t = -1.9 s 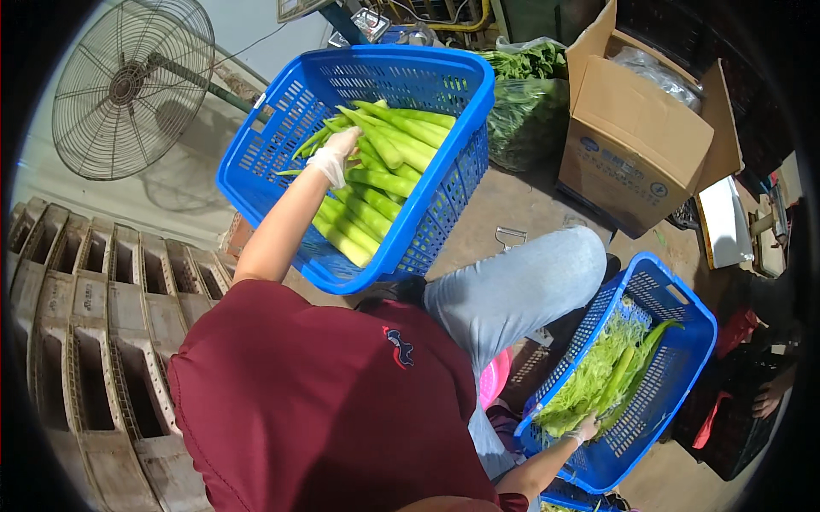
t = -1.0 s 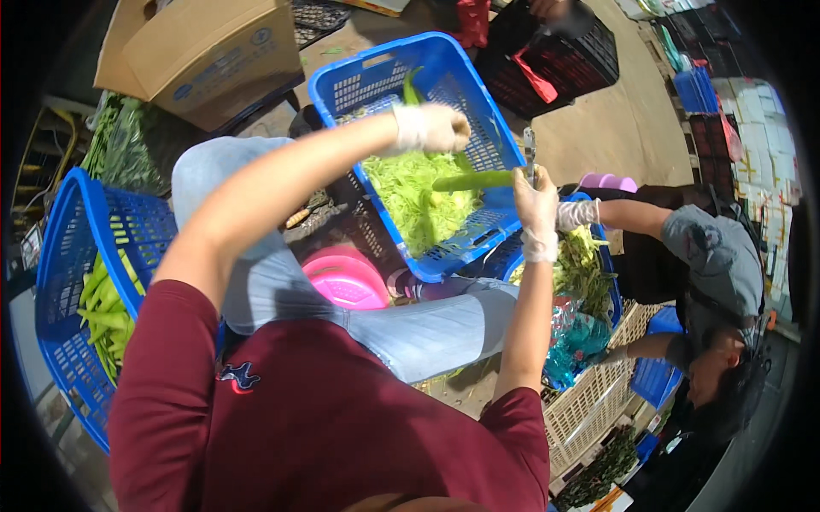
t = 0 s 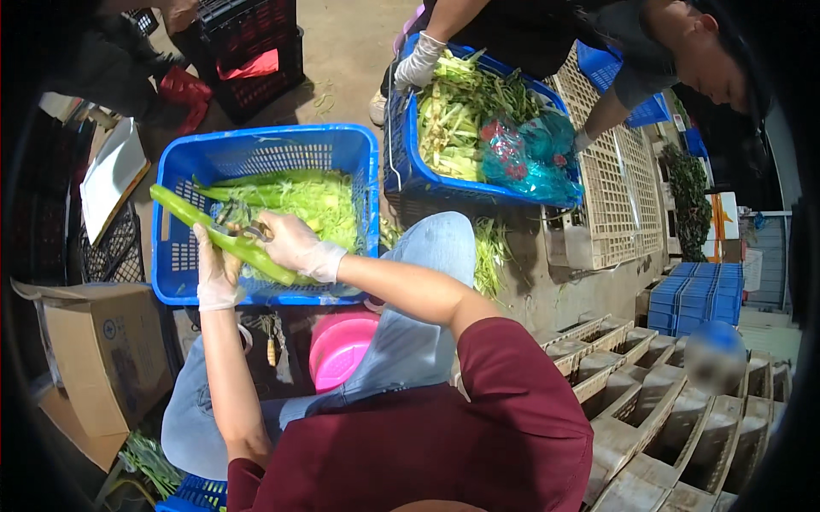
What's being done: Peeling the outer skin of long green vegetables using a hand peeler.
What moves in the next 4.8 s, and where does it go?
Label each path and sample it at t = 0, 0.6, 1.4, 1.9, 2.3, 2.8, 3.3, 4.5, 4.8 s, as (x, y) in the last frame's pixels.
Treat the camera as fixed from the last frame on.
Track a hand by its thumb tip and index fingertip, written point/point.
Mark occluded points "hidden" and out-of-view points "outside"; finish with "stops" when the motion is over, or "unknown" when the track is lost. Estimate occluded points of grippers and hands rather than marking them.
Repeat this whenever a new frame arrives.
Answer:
metal hand peeler: (243, 224) (264, 183) (268, 139) (256, 166) (244, 212) (287, 289) (242, 198) (287, 239) (277, 171)
long green celtuce stalk with blunt tip: (223, 236) (233, 227) (266, 229) (262, 228) (250, 229) (221, 229) (254, 226) (249, 213) (248, 215)
left hand: (195, 222)/(220, 216) (222, 215)/(237, 222) (254, 222)/(276, 223) (254, 220)/(265, 216) (240, 218)/(256, 210) (201, 224)/(230, 209) (231, 214)/(254, 203) (236, 208)/(260, 205) (232, 214)/(259, 205)
right hand: (253, 244)/(260, 228) (274, 198)/(282, 188) (276, 162)/(285, 155) (268, 193)/(278, 185) (259, 236)/(268, 224) (294, 309)/(298, 296) (255, 220)/(270, 212) (294, 258)/(295, 250) (287, 195)/(296, 184)

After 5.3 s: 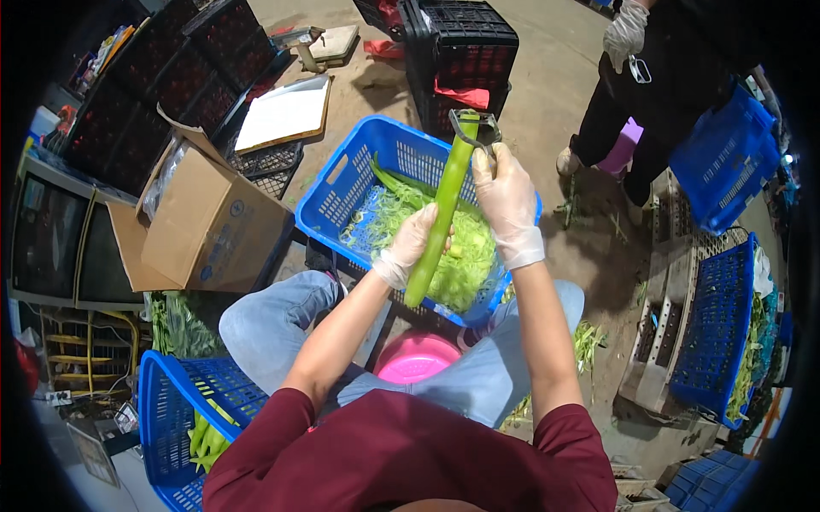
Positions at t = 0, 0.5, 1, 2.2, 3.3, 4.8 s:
metal hand peeler: (475, 131) (430, 261) (449, 168) (424, 251) (424, 295) (413, 194)
long green celtuce stalk with blunt tip: (443, 209) (420, 203) (432, 210) (420, 216) (395, 204) (408, 200)
left hand: (431, 205)/(451, 215) (413, 194)/(430, 199) (423, 195)/(439, 209) (411, 193)/(432, 204) (382, 180)/(403, 188) (398, 183)/(417, 177)
right hand: (477, 156)/(491, 153) (437, 277)/(448, 267) (450, 195)/(464, 193) (432, 272)/(441, 264) (433, 310)/(440, 305) (421, 225)/(441, 216)

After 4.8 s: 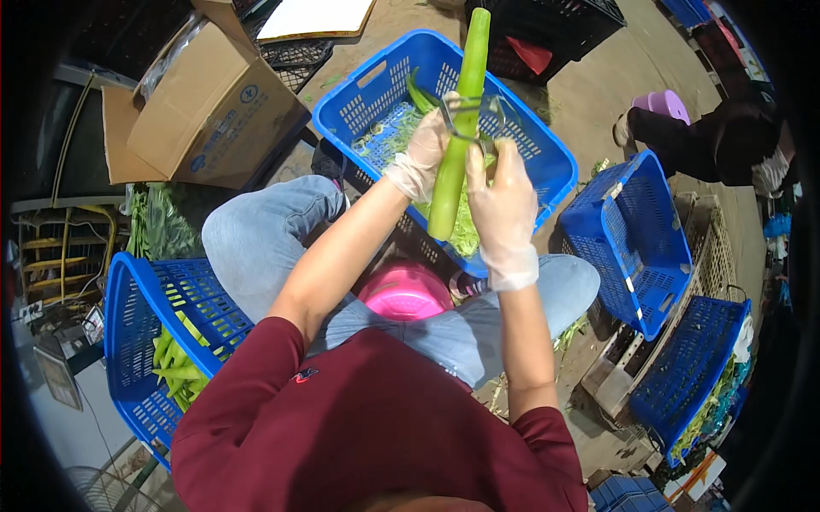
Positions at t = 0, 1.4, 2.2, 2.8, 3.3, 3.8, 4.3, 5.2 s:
metal hand peeler: (473, 120) (462, 186) (465, 189) (538, 49) (471, 140) (529, 66) (453, 197) (459, 156)
long green celtuce stalk with blunt tip: (461, 125) (464, 135) (459, 135) (478, 135) (465, 130) (470, 144) (450, 129) (455, 133)
left hand: (458, 103)/(476, 104) (457, 105)/(472, 118) (457, 105)/(478, 118) (472, 115)/(484, 141) (458, 110)/(476, 126) (469, 116)/(491, 131) (447, 101)/(466, 113) (450, 108)/(465, 126)
right hand: (473, 157)/(494, 154) (466, 210)/(481, 208) (457, 214)/(483, 207) (535, 70)/(548, 85) (471, 170)/(487, 169) (525, 89)/(534, 103) (456, 220)/(468, 220) (456, 188)/(473, 187)

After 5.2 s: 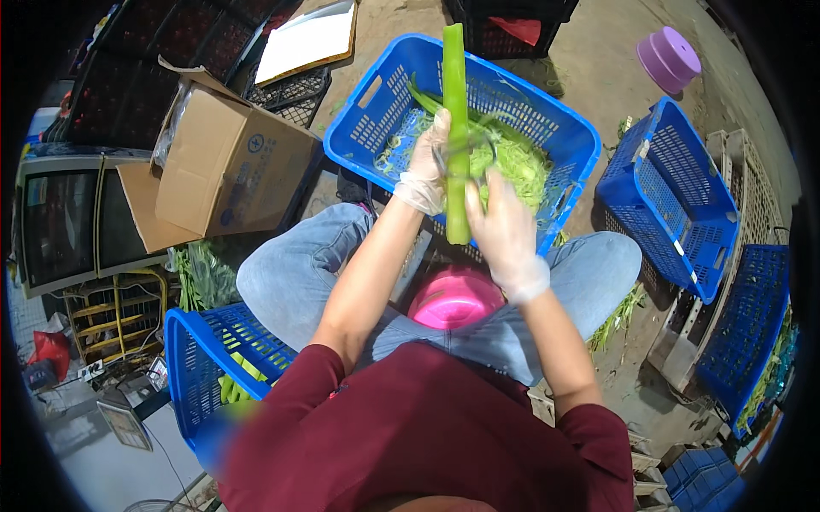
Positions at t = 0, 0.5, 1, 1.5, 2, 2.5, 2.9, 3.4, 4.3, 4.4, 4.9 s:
metal hand peeler: (466, 157) (480, 93) (477, 231) (474, 210) (455, 164) (466, 175) (502, 230) (492, 165) (484, 190) (469, 180) (469, 180)
long green celtuce stalk with blunt tip: (456, 134) (463, 139) (438, 132) (432, 129) (438, 126) (441, 127) (429, 130) (439, 129) (427, 114) (425, 111) (423, 129)
left hand: (443, 111)/(466, 124) (447, 114)/(477, 118) (417, 106)/(442, 105) (401, 100)/(434, 107) (417, 91)/(437, 101) (428, 92)/(428, 88) (402, 91)/(404, 91) (442, 107)/(442, 112) (439, 99)/(424, 104) (438, 98)/(425, 102) (403, 97)/(418, 110)
right hand: (470, 191)/(488, 185) (488, 129)/(502, 126) (481, 253)/(494, 240) (482, 235)/(498, 224) (468, 206)/(484, 187) (478, 211)/(496, 196) (504, 251)/(516, 243) (484, 194)/(484, 188) (497, 220)/(514, 207) (488, 216)/(504, 202) (482, 210)/(498, 189)

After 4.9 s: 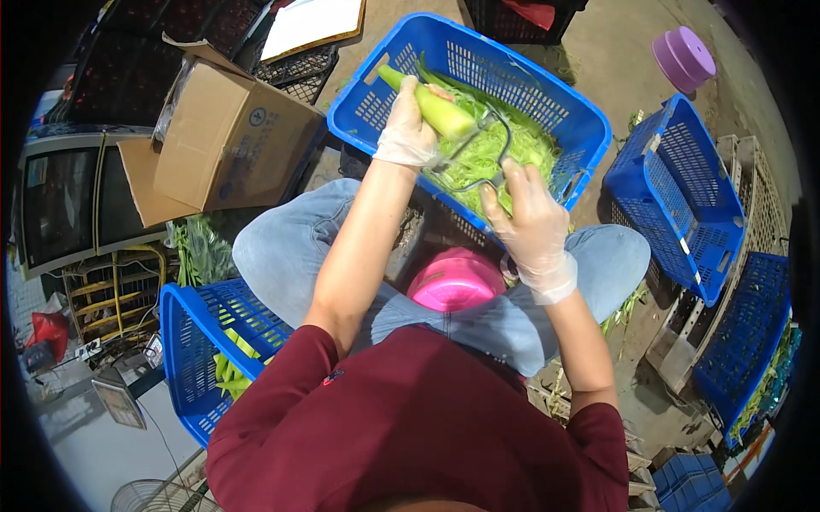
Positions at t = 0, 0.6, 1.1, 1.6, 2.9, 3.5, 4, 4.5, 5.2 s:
metal hand peeler: (475, 156) (519, 167) (505, 166) (479, 108) (486, 197) (482, 197) (529, 83) (524, 18) (491, 168)
long green celtuce stalk with blunt tip: (429, 105) (428, 79) (425, 101) (445, 101) (413, 93) (431, 88) (475, 99) (498, 112) (493, 123)
left hand: (410, 72)/(425, 86) (400, 62)/(446, 76) (386, 68)/(444, 93) (422, 78)/(463, 97) (372, 71)/(419, 78) (397, 67)/(448, 79) (457, 85)/(492, 93) (490, 105)/(507, 95) (479, 105)/(499, 102)
right hand: (487, 189)/(505, 167) (518, 188)/(531, 186) (504, 185)/(516, 189) (490, 132)/(500, 130) (489, 230)/(505, 221) (491, 229)/(500, 226) (533, 122)/(544, 115) (527, 52)/(547, 48) (489, 195)/(508, 180)

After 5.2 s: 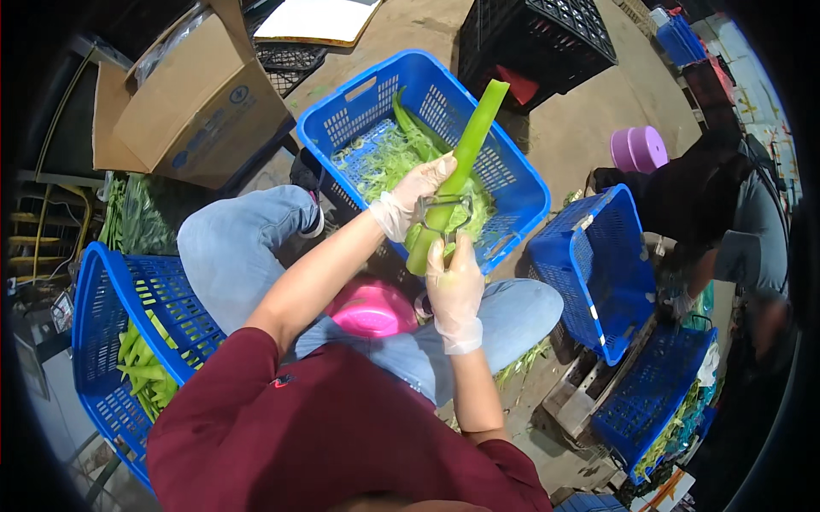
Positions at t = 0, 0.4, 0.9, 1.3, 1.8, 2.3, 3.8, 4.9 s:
metal hand peeler: (446, 216) (480, 212) hidden hidden hidden hidden hidden (466, 221)
long green celtuce stalk with blunt tip: (457, 177) (390, 144) (101, 247) (175, 412) (204, 400) hidden hidden hidden
long green celtuce stalk with pointed tip: (422, 137) (422, 137) (422, 137) (422, 137) (422, 137) (422, 137) (440, 189) (439, 132)
left hand: (453, 158)/(469, 160) (394, 105)/(399, 118) (90, 192)/(101, 195) (148, 409)/(160, 410) (203, 379)/(193, 387) (137, 329)/(136, 326) (440, 106)/(425, 101) (431, 105)/(458, 123)
right hand: (439, 239)/(456, 230) (469, 234)/(463, 245) (462, 201)/(461, 208) (459, 199)/(458, 206) (422, 207)/(422, 213) (378, 195)/(378, 200) (478, 257)/(463, 255) (434, 250)/(440, 230)

